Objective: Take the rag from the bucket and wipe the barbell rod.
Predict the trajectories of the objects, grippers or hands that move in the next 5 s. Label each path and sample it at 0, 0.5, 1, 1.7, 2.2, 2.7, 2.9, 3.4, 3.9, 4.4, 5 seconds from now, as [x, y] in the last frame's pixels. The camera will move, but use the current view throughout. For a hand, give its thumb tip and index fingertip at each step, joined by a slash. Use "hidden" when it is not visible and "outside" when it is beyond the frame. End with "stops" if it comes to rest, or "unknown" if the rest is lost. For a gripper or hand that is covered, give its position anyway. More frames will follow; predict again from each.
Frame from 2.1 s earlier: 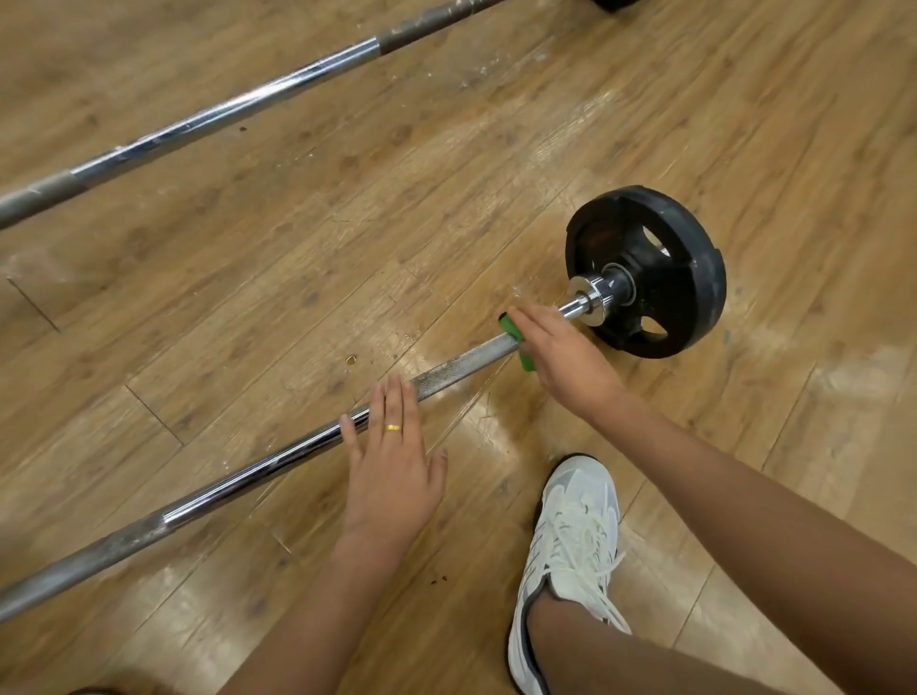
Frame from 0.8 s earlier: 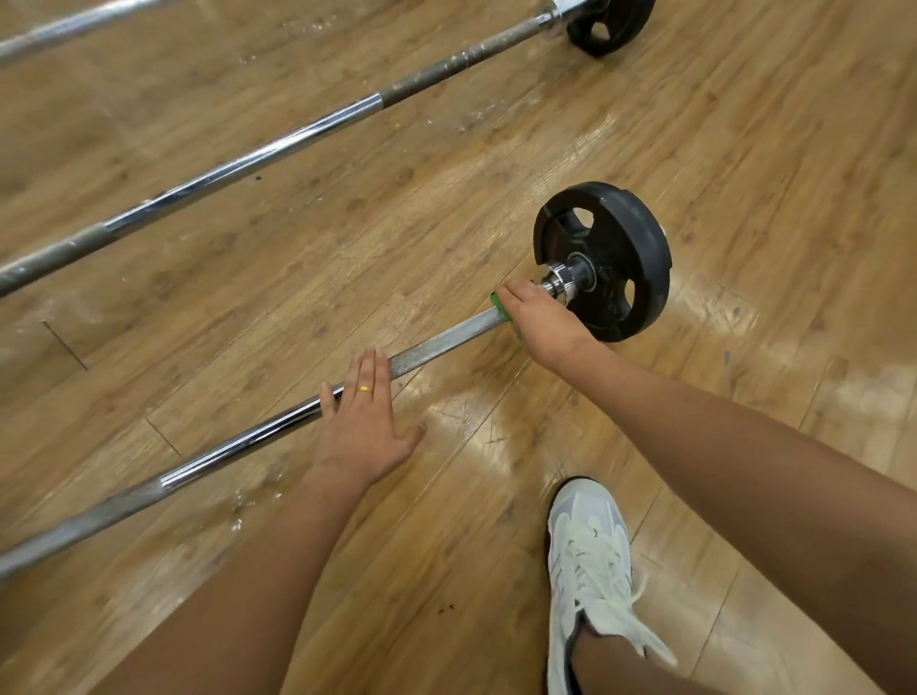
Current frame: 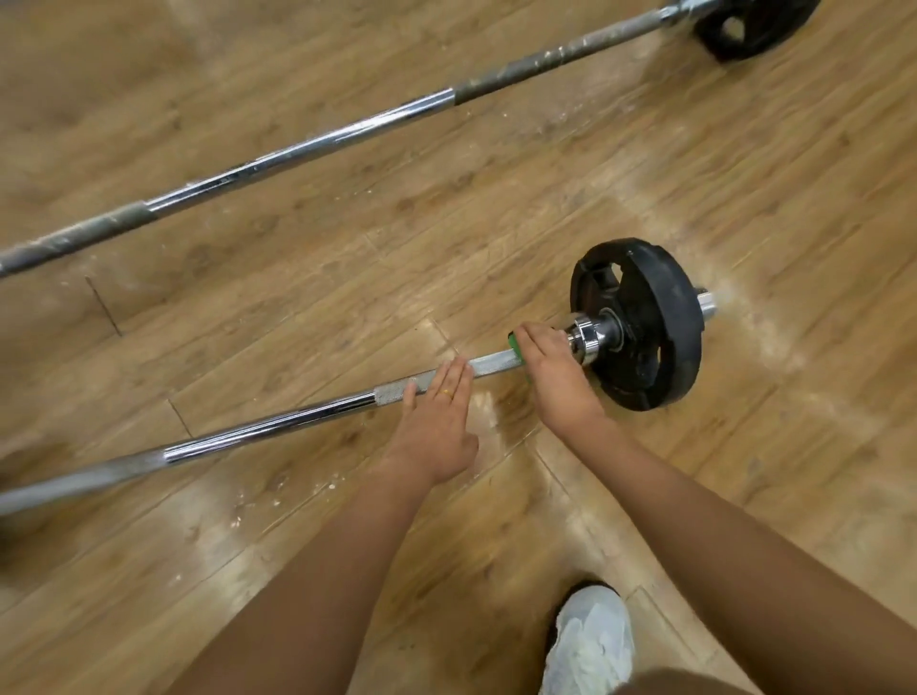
green rag with black trim: [514, 345] [499, 304] [504, 294] [548, 274] [555, 277] [558, 293] [510, 294] [486, 261] [529, 256] [648, 233] [628, 203]
short barbell with black plates: [287, 421] [303, 371] [289, 360] [319, 344] [319, 346] [307, 351] [298, 352] [286, 328] [318, 319] [353, 313] [366, 310]
left hand: [472, 430]/[464, 358] [477, 326]/[456, 308] [472, 329]/[452, 294] [479, 318]/[452, 280] [504, 324]/[485, 283] [497, 326]/[485, 280] [479, 329]/[466, 283] [465, 297]/[456, 249] [469, 303]/[457, 250] [536, 278]/[540, 220] [562, 287]/[564, 221]
right hand: [540, 380]/[520, 331] [526, 330]/[503, 281] [526, 325]/[511, 276] [564, 304]/[566, 242] [570, 300]/[567, 243] [571, 314]/[569, 263] [529, 332]/[519, 280] [515, 289]/[494, 249] [553, 282]/[541, 230] [639, 245]/[657, 194] [633, 230]/[632, 199]

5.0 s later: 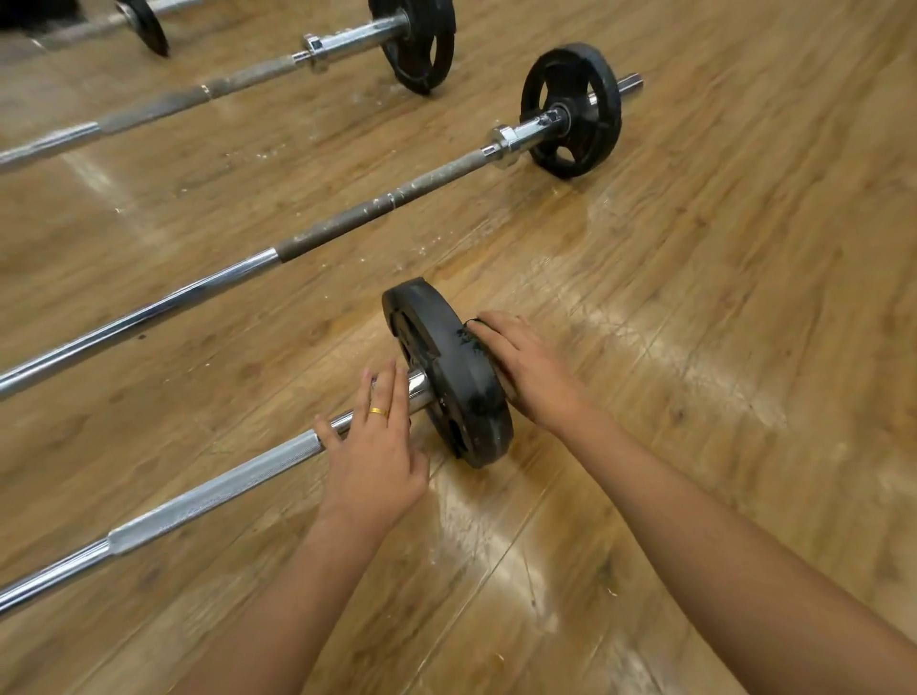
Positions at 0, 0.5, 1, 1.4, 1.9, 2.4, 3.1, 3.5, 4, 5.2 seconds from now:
green rag with black trim: [474, 327] [500, 329] [507, 351] [503, 382] [534, 389] [531, 403] [544, 407] [551, 426] [573, 462] [596, 475]
short barbell with black plates: [79, 563] [78, 573] [88, 603] [80, 642] [73, 689] [235, 607] [216, 628] [165, 689] outside outside
left hand: [416, 442]/[394, 364] [419, 454]/[400, 371] [402, 453]/[381, 394] [414, 498]/[390, 439] [421, 548]/[406, 476] [399, 578]/[391, 492] [412, 585]/[403, 492] [421, 604]/[411, 513] [440, 656]/[426, 558] outside/[441, 593]
right hand: [489, 354]/[477, 321] [506, 394]/[479, 329] [529, 375]/[511, 332] [536, 410]/[509, 361] [551, 410]/[537, 371] [555, 423]/[535, 383] [567, 425]/[547, 381] [575, 445]/[554, 405] [609, 491]/[581, 439] [599, 537]/[565, 490]

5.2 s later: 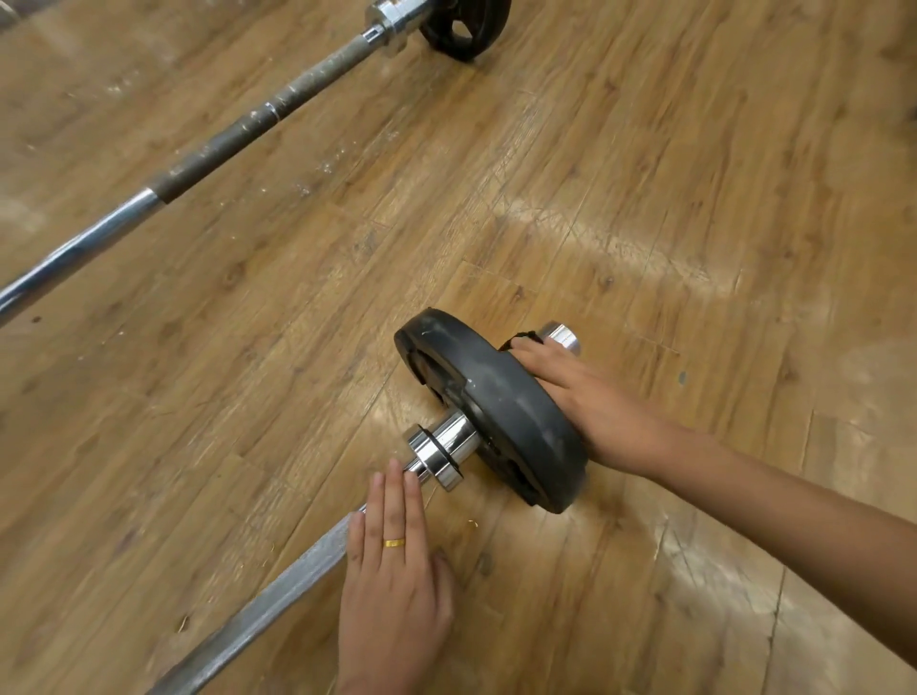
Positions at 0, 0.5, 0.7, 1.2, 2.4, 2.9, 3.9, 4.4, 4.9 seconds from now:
green rag with black trim: [521, 341] [514, 316] [486, 291] [452, 274] [230, 423] [227, 419] [182, 409] outside hidden
short barbell with black plates: [215, 652] [150, 629] [106, 628] outside outside outside outside outside outside
left hand: [427, 560]/[401, 477] [394, 498]/[364, 430] [383, 468]/[348, 407] [343, 422]/[310, 359] [108, 530]/[13, 496] outside outside unknown
right hand: [533, 395]/[496, 361] [537, 320]/[505, 289] [514, 325]/[467, 298] [462, 298]/[439, 254] [270, 439]/[225, 410] [255, 435]/[224, 404] [245, 412]/[171, 397] outside unknown

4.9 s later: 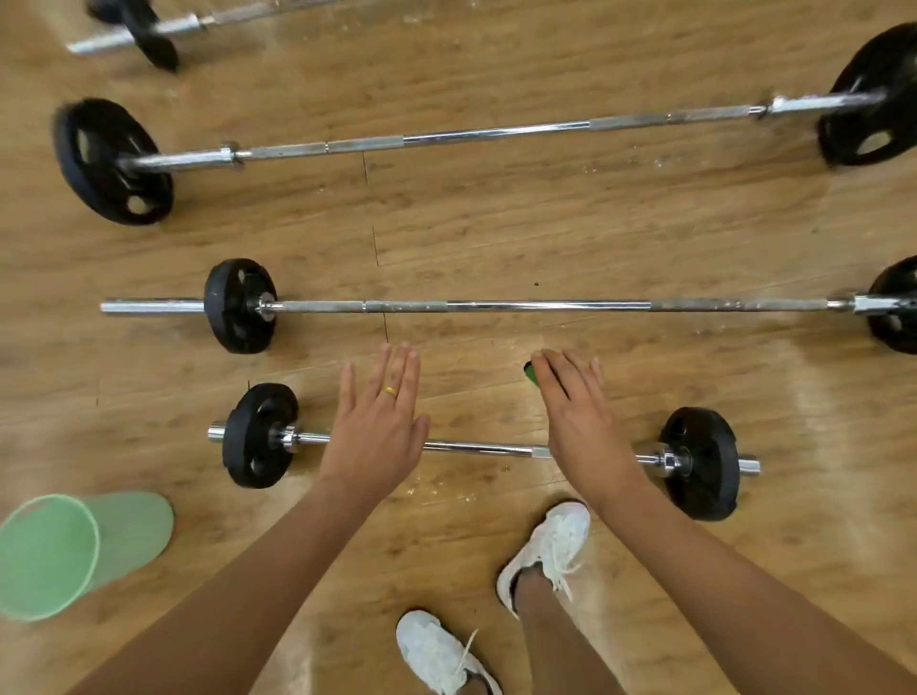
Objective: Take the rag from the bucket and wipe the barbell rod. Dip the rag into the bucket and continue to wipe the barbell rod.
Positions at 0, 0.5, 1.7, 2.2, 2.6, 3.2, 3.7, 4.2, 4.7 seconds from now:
green rag with black trim: [532, 373] [572, 271] [420, 139] [344, 196] [289, 220] [275, 215] [261, 214] [260, 214] [246, 210]
left hand: [424, 409]/[408, 352] [466, 283]/[458, 222] [337, 205]/[326, 168] [310, 239]/[300, 210] [277, 258]/[264, 231] [258, 225]/[236, 200] [242, 202]/[243, 194] [246, 209]/[248, 209] [239, 215]/[229, 205]
right hand: [575, 419]/[541, 361] [601, 319]/[582, 257] [436, 157]/[426, 127] [362, 209]/[349, 191] [295, 224]/[287, 204] [267, 211]/[261, 193] [257, 197]/[248, 196] [263, 205]/[265, 203] [261, 203]/[260, 195]

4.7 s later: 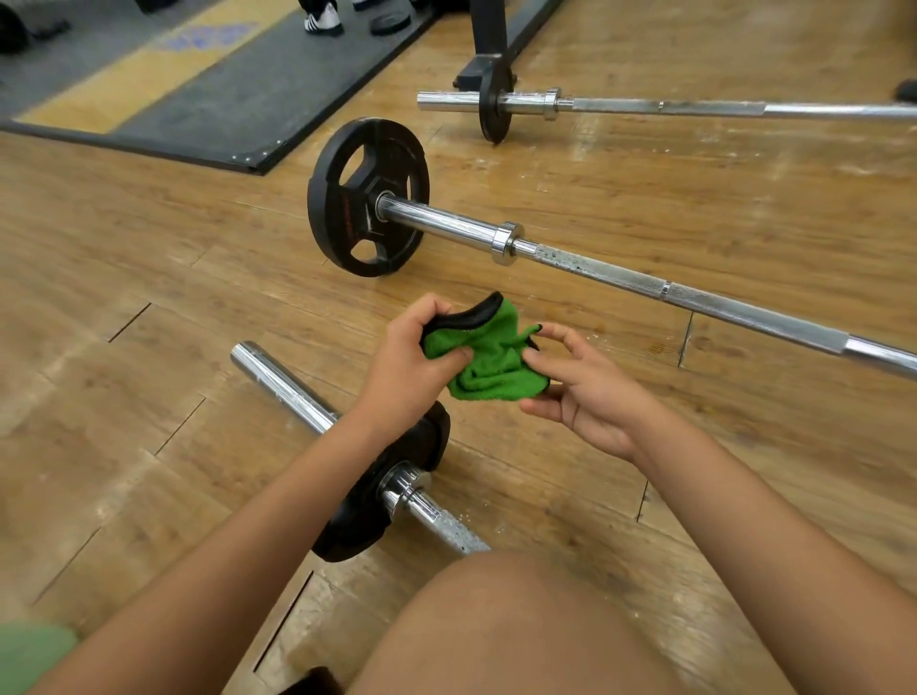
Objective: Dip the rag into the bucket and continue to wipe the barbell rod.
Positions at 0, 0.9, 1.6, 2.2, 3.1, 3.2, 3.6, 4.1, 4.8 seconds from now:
green rag with black trim: [487, 351] [511, 388] [409, 362] [282, 355] [285, 366] [293, 375] [272, 360] [262, 351] [277, 365]
long barbell with small black plates and worn grips: [447, 526] [447, 526] [447, 526] [447, 526] [432, 527] [431, 526] [423, 524] [420, 527] [408, 499]
left hand: [469, 355]/[464, 333] [493, 351]/[445, 301] [392, 339]/[402, 315] [253, 372]/[270, 342] [283, 372]/[295, 368] [291, 382]/[302, 372] [277, 369]/[286, 359] [261, 355]/[269, 351] [279, 376]/[285, 359]
right hand: [522, 352]/[526, 334] [536, 365]/[536, 321] [461, 383]/[457, 342] [347, 404]/[345, 357] [303, 429]/[312, 392] [304, 429]/[310, 391] [295, 431]/[304, 394] [288, 437]/[298, 397] [396, 522]/[407, 458]

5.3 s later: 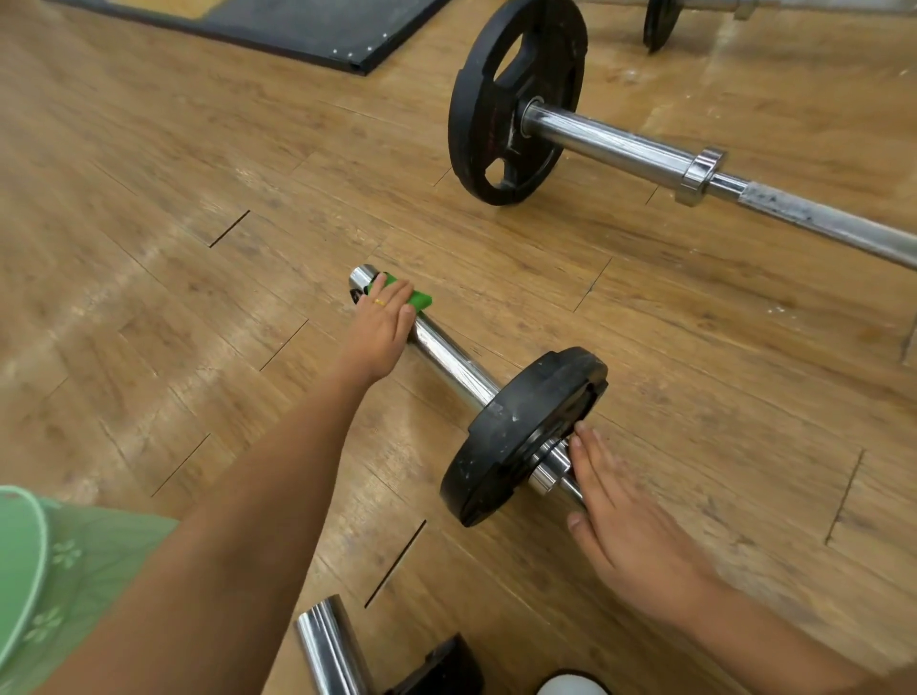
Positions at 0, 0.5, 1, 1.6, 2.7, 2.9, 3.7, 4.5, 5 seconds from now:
green rag with black trim: [407, 295] [387, 284] [391, 302] [391, 313] [377, 326] [373, 307] [410, 296] [457, 308] [478, 298]
long barbell with small black plates and worn grips: [569, 483] [559, 482] [549, 488] [531, 491] [513, 505] [523, 495] [572, 472] [581, 447] [596, 424]
left hand: [404, 306]/[404, 293] [390, 282]/[389, 295] [399, 314]/[394, 298] [398, 325]/[392, 305] [380, 344]/[370, 318] [380, 317]/[370, 298] [417, 306]/[407, 291] [464, 319]/[460, 298] [480, 309]/[481, 287]
right hand: [569, 509]/[579, 436] [566, 513]/[579, 443] [554, 528]/[565, 454] [541, 545]/[555, 466] [527, 572]/[531, 485] [536, 558]/[542, 470] [563, 518]/[591, 428] [599, 499]/[602, 419] [585, 501]/[612, 419]

